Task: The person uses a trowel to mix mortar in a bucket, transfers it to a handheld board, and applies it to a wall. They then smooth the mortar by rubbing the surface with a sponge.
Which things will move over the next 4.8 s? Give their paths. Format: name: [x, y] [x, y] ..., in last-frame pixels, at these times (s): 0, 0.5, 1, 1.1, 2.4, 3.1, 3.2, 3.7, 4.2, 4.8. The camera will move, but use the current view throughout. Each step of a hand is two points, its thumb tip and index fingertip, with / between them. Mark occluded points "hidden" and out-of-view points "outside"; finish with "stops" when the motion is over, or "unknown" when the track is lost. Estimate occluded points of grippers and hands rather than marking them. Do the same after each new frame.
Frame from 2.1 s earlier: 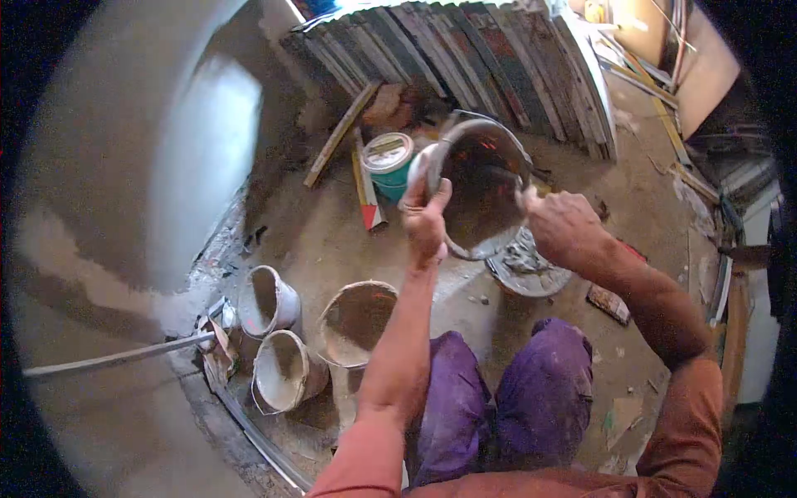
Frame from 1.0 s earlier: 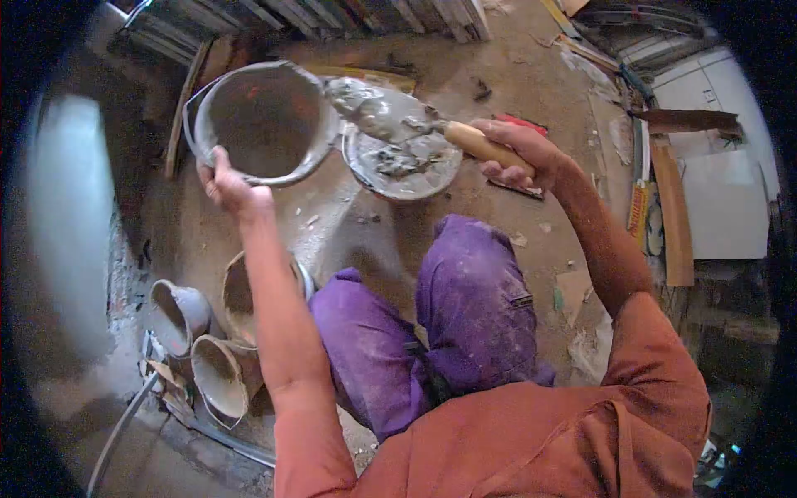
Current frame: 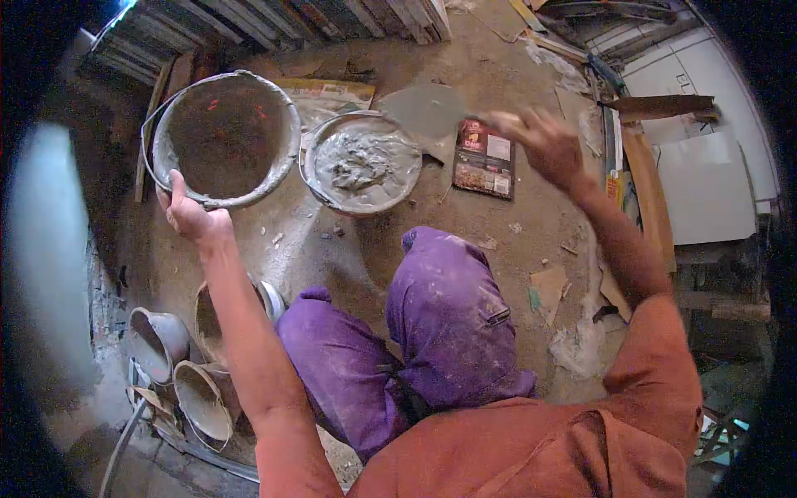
mortar-coated bucket with red-streaked interior: [227, 139] [215, 149] [219, 150] [218, 149] [253, 112] [268, 104] [262, 112] [237, 107] [248, 102] [251, 107]
wooden-handled trowel: [448, 116] [415, 168] [477, 178] [487, 174] [308, 132] [257, 140] [293, 133] [309, 113] [300, 68] [315, 131]
left hand: [171, 170]/[163, 162] [163, 177]/[155, 169] [166, 178]/[160, 168] [164, 180]/[158, 170] [185, 147]/[174, 130] [184, 143]/[183, 118] [183, 146]/[178, 124] [172, 151]/[160, 134] [180, 145]/[166, 128] [183, 144]/[175, 125]
right hand: [521, 133]/[495, 119] [479, 168]/[462, 149] [528, 181]/[528, 192] [541, 184]/[539, 192] [373, 161]/[348, 131] [345, 170]/[344, 155] [377, 156]/[347, 137] [383, 155]/[358, 124] [375, 150]/[340, 114] [388, 176]/[356, 139]

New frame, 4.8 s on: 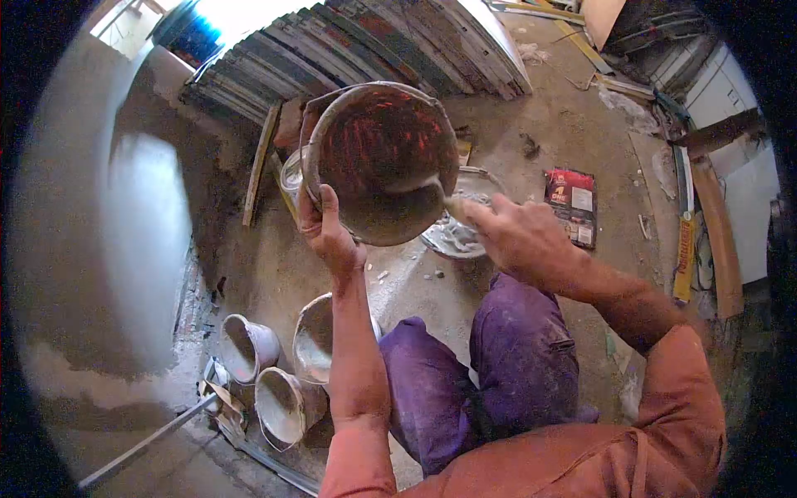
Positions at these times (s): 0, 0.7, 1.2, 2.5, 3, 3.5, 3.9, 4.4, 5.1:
mortar-coated bucket with red-streaked interior: [380, 163] [387, 156] [373, 164] [354, 159] [313, 197] [321, 198] [351, 173] [377, 171] [372, 174]
wooden-handled trowel: [431, 187] [390, 126] [380, 187] [391, 201] [476, 200] [556, 246] [515, 227] [454, 149] [407, 218]
left hand: [325, 184]/[316, 168] [323, 186]/[316, 167] [317, 193]/[305, 175] [292, 203]/[278, 188] [270, 231]/[269, 231] [271, 230]/[273, 227] [291, 209]/[285, 200] [316, 197]/[311, 183] [330, 203]/[314, 187]
right hand: [486, 224]/[462, 195] [452, 189]/[435, 166] [462, 220]/[429, 203] [452, 194]/[444, 204] [538, 220]/[528, 216] [583, 278]/[578, 255] [571, 256]/[563, 255] [525, 211]/[522, 181] [466, 245]/[447, 216]

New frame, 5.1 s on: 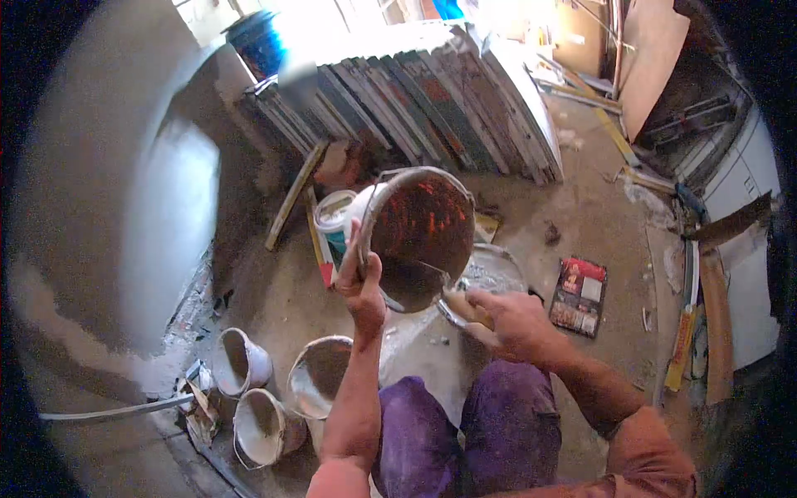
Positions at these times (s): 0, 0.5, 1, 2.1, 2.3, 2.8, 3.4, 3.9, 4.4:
mortar-coated bucket with red-streaked interior: [413, 239] [361, 244] [346, 272] [407, 214] [419, 220] [417, 240] [350, 270] [356, 274] [354, 279]
wooden-handled trowel: [436, 285] [533, 303] [582, 322] [475, 206] [438, 259] [430, 275] [552, 345] [614, 221] [574, 108]
left hand: [370, 256]/[358, 237] [316, 268]/[316, 260] [319, 293]/[318, 292] [359, 229]/[355, 219] [371, 238]/[368, 221] [379, 247]/[369, 231] [314, 292]/[318, 297] [328, 297]/[334, 297] [389, 359]/[390, 356]
right hand: [483, 319]/[472, 290] [546, 334]/[548, 314] [593, 368]/[606, 351] [495, 248]/[497, 227] [480, 277]/[474, 261] [470, 289]/[467, 283] [565, 386]/[574, 364] [578, 278]/[585, 276] [566, 134]/[577, 144]

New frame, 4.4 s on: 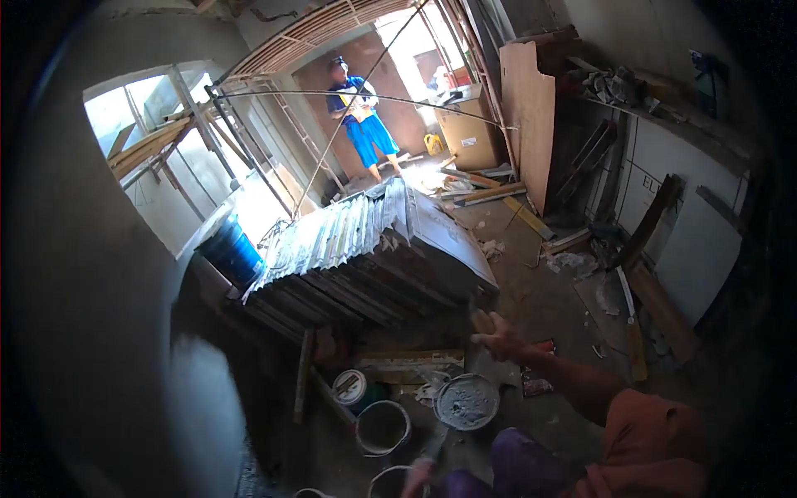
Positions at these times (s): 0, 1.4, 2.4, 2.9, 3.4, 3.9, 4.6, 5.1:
wooden-handled trowel: [478, 314] [429, 349] [417, 263] [383, 213] [382, 214] [352, 232] [360, 227] [352, 217]
left hand: [428, 467]/[428, 465] [437, 353]/[436, 358] [437, 264]/[437, 271] [398, 210]/[402, 216] [401, 201]/[404, 207] [372, 220]/[373, 228] [375, 213]/[366, 220] [353, 216]/[344, 221]
right hand: [477, 338]/[485, 330] [669, 457]/[668, 459] [631, 230]/[628, 232] [566, 189]/[564, 192] [516, 168]/[517, 169] [515, 164]/[514, 166] [485, 143]/[486, 144] [466, 151]/[470, 153]

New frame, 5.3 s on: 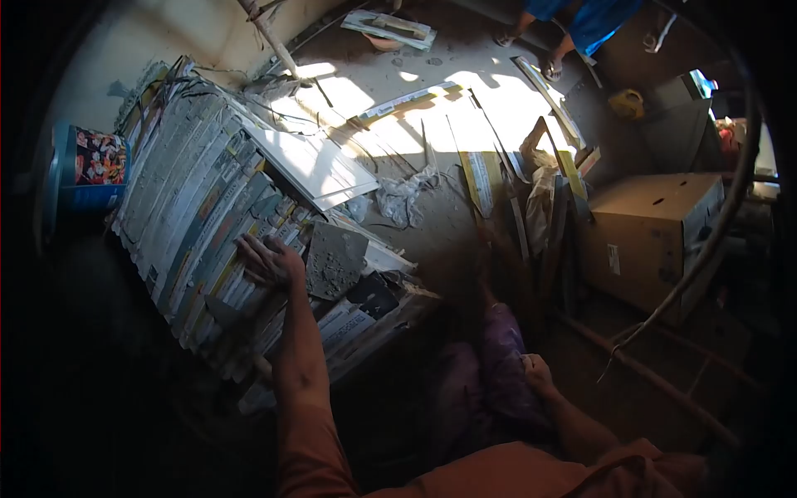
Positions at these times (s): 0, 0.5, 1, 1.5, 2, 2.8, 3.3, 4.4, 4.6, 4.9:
flat notched handheld board: hidden hidden hidden [283, 104] [281, 111] [312, 98] [308, 101] [320, 71] [270, 72] [155, 275]
green and clear plastic wrapper: hidden hidden hidden [283, 111] [284, 118] [319, 104] [314, 111] [365, 67] [326, 61] [211, 155]
left hand: [271, 236]/[245, 234] [267, 230]/[240, 229] [200, 184]/[188, 179] [208, 181]/[186, 188] unknown
right hand: [525, 358]/[524, 357] [466, 218]/[468, 215] [374, 118]/[378, 118] [303, 109]/[298, 103] [292, 117]/[281, 100] [319, 92]/[322, 89] [316, 101]/[316, 101] [353, 76]/[347, 79] [316, 62]/[311, 71] [189, 167]/[202, 189]

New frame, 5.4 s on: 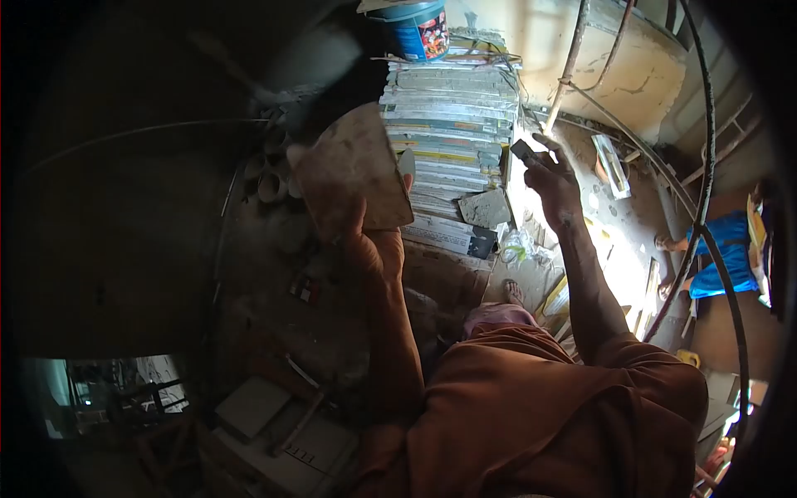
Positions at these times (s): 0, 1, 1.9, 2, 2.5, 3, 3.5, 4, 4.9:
flat notched handheld board: [351, 172] [407, 239] [329, 252] [305, 278] [457, 200] [551, 189] [585, 201] [589, 198] [614, 236]
dark sanding sponge: [524, 153] [462, 172] [473, 247] [491, 231] [513, 175] [572, 223] [647, 183] [657, 187] [657, 177]
left hand: [363, 199]/[345, 171] [422, 256]/[396, 231] [332, 245]/[321, 242] [293, 265]/[285, 267] [451, 197]/[448, 185] [533, 195]/[547, 192] [575, 209]/[577, 183] [567, 212]/[571, 176] [589, 252]/[586, 206]
right hand: [532, 162]/[533, 141] [472, 158]/[462, 146] [472, 239]/[464, 236] [493, 223]/[488, 222] [511, 199]/[502, 183] [574, 240]/[570, 217] [647, 222]/[648, 194] [657, 179]/[648, 173] [654, 192]/[651, 168]

